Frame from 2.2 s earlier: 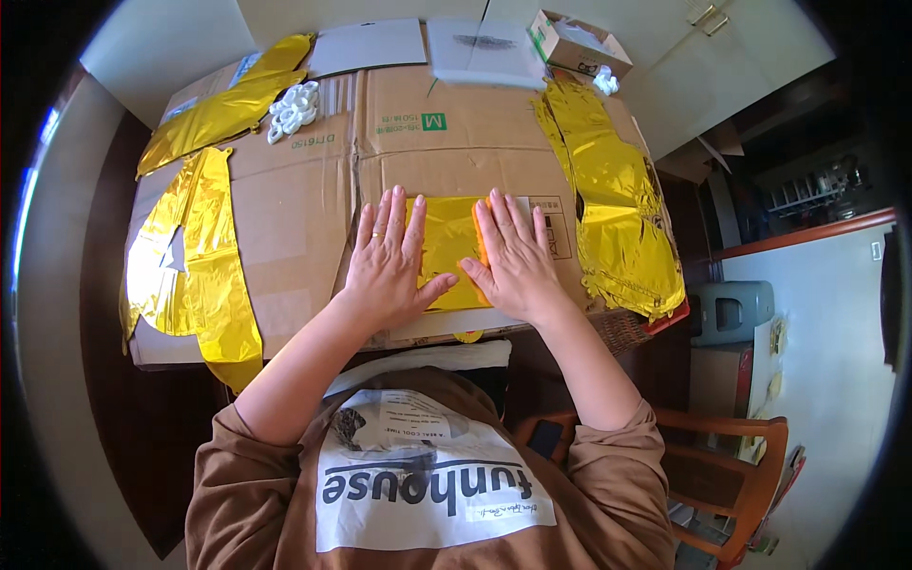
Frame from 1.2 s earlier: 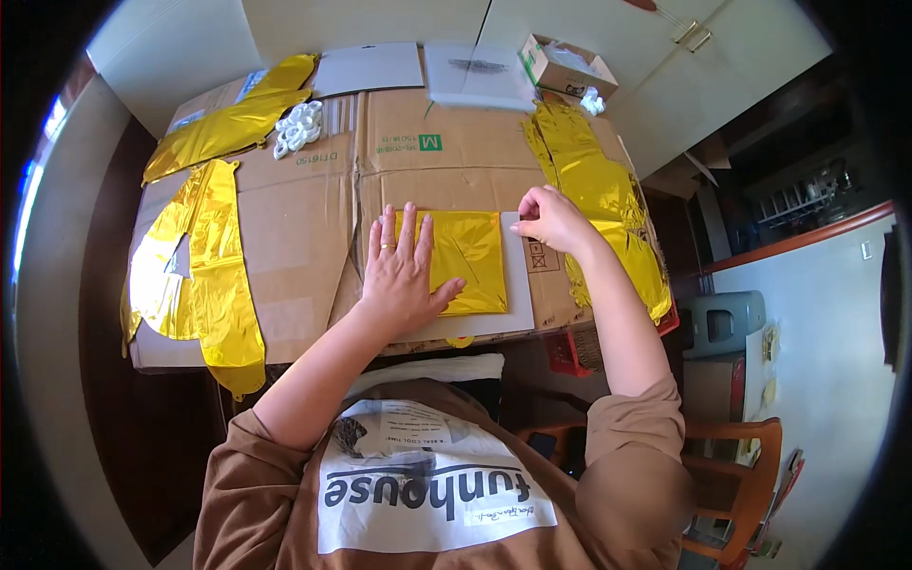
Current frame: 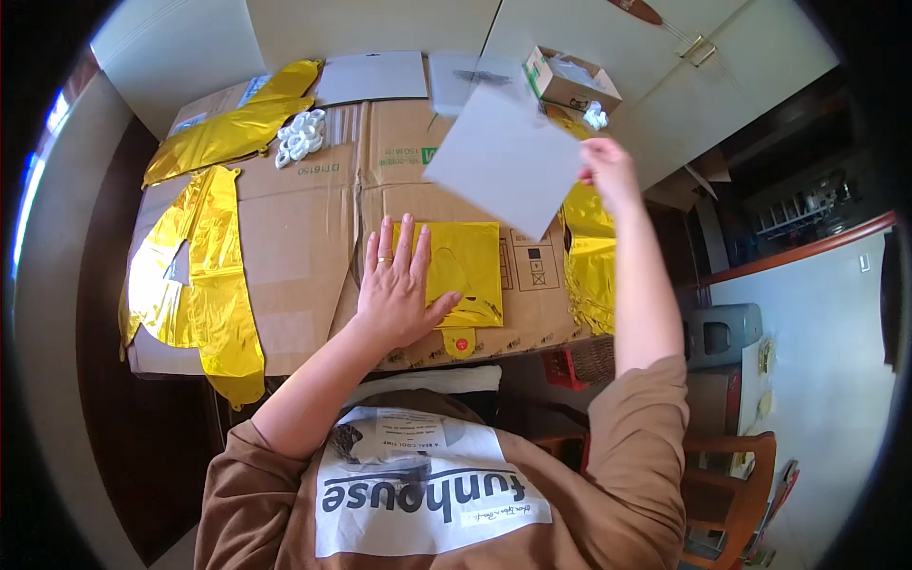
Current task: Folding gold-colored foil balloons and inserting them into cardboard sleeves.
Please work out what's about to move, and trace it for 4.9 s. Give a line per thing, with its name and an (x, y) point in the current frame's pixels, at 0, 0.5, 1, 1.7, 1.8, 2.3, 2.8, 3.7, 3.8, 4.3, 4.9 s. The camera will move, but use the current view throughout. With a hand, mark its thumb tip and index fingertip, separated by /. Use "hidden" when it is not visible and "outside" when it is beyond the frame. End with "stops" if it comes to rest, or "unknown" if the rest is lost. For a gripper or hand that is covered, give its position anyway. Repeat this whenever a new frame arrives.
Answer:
folded gold foil balloon: (453, 275) (454, 289) (453, 295) (456, 276) (456, 274) (444, 278) (453, 281) stops
white cardboard backing card: (506, 161) (447, 277) stops
left hand: (452, 292)/(420, 229) (456, 308)/(425, 242) (451, 310)/(419, 238) (441, 291)/(414, 231) (441, 291)/(415, 230) (451, 300)/(416, 231) (445, 313)/(413, 240) (439, 294)/(413, 226) stops
right hand: (582, 148)/(579, 144) (498, 209)/(496, 207) (518, 301)/(526, 319) (503, 302)/(510, 289) (502, 298)/(512, 276) (459, 258)/(474, 211) (520, 243)/(520, 235) (493, 226)/(489, 222) (491, 225)/(490, 222) (499, 233)/(492, 222) (502, 232)/(504, 229)

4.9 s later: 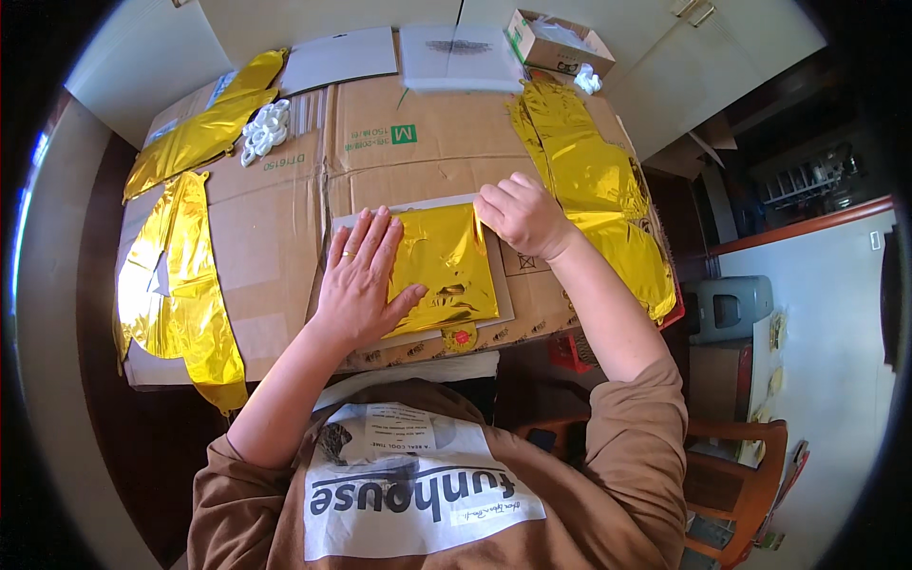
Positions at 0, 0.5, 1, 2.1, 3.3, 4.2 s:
folded gold foil balloon: (436, 268) (436, 268) (437, 268) (417, 275) stops
right hand: (485, 211)/(488, 208) (457, 242)/(466, 183) (465, 251)/(487, 187) (471, 305)/(484, 274) (481, 250)/(476, 226) (476, 232)/(468, 203)

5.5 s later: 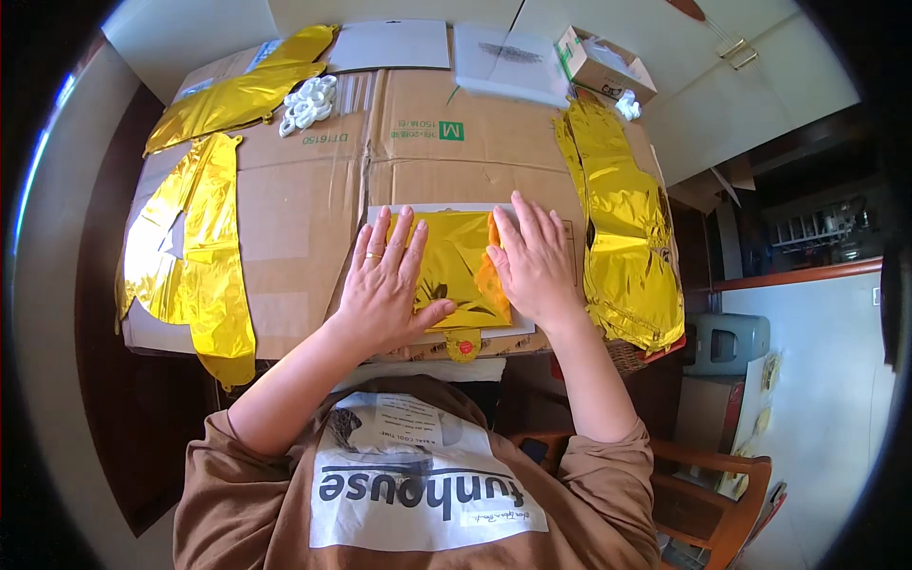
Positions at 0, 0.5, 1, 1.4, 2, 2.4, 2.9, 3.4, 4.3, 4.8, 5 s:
left hand: (449, 303)/(417, 223) (406, 267)/(369, 193) (367, 248)/(369, 209) (385, 224)/(401, 196) (398, 236)/(402, 215) (396, 230)/(401, 209) (387, 221)/(391, 202) (378, 245)/(392, 228) (391, 275)/(391, 230) (370, 277)/(387, 239) (370, 281)/(386, 238)

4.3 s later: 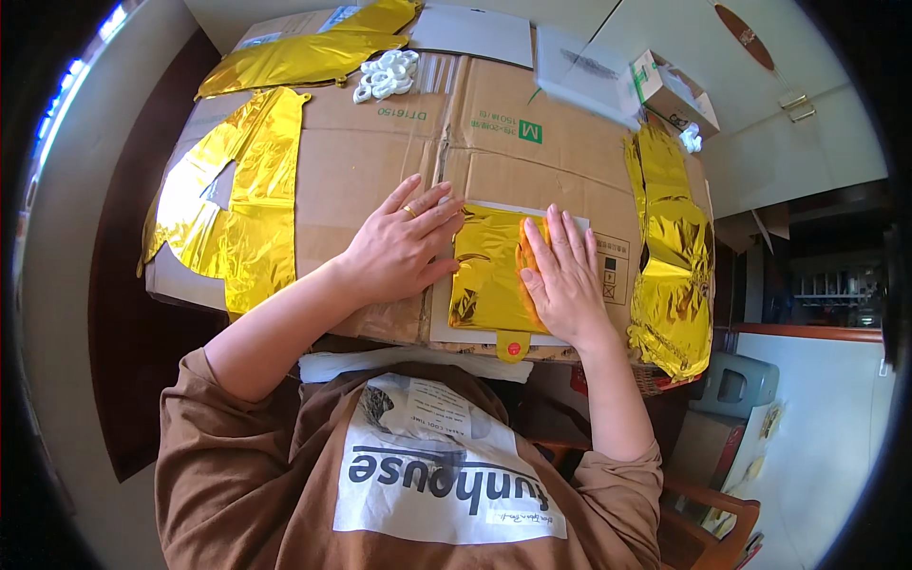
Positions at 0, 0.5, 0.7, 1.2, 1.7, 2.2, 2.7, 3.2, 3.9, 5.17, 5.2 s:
left hand: (451, 263)/(461, 218) (430, 261)/(456, 226) (430, 266)/(455, 226) (424, 263)/(451, 228) (427, 265)/(454, 231) (434, 283)/(459, 228) (430, 301)/(457, 227) (430, 303)/(456, 236) (431, 293)/(457, 242) (483, 278)/(464, 188) (493, 280)/(478, 192)

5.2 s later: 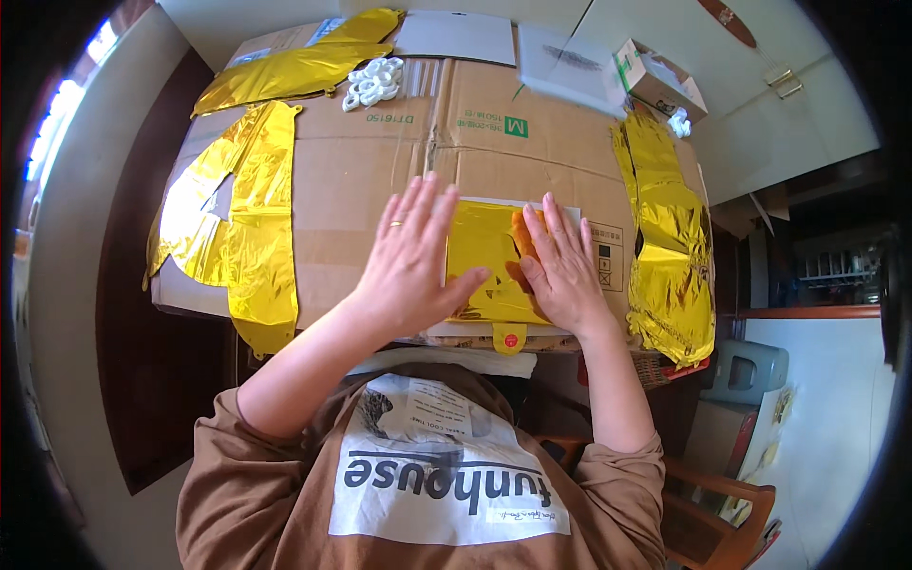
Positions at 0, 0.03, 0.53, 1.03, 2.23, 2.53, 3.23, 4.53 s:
folded gold foil balloon: (494, 262) (497, 264) (520, 265) (513, 263) (493, 267) (476, 269) (503, 261) (506, 242)
small white ribbon coil: hidden hidden hidden hidden (356, 103) (332, 135) (540, 274) hidden
left hand: (477, 272)/(452, 185) (487, 273)/(465, 187) (520, 280)/(502, 202) (511, 285)/(491, 210) (486, 305)/(480, 233) (437, 314)/(444, 270) (453, 313)/(479, 279) (458, 241)/(461, 228)
right hand: (523, 258)/(531, 206) (526, 256)/(534, 204) (559, 303)/(577, 252) (552, 308)/(571, 256) (363, 108)/(363, 103) (345, 136)/(348, 133) (550, 275)/(557, 271) (538, 284)/(537, 267)

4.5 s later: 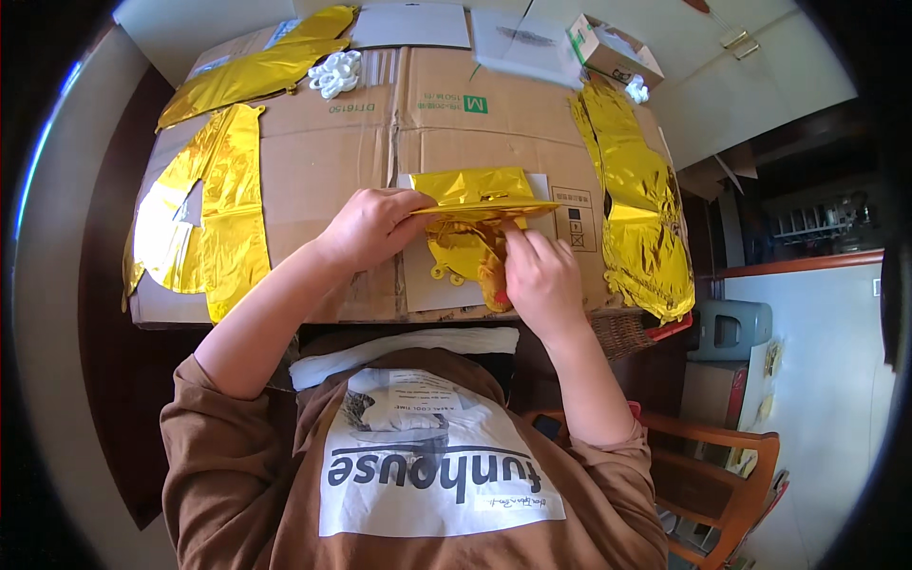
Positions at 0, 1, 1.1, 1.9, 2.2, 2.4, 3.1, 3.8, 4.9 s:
left hand: (427, 217)/(428, 205) (430, 217)/(427, 206) (431, 216)/(427, 205) (429, 216)/(427, 203) (428, 219)/(426, 207) (426, 234)/(433, 212) (424, 229)/(439, 207) (425, 226)/(432, 203) (406, 250)/(440, 205)
right hand: (511, 252)/(508, 235) (508, 312)/(504, 285) (508, 306)/(505, 286) (494, 231)/(510, 214) (487, 258)/(484, 237) (484, 248)/(490, 238) (485, 238)/(499, 221) (472, 252)/(466, 223) (538, 210)/(534, 187)

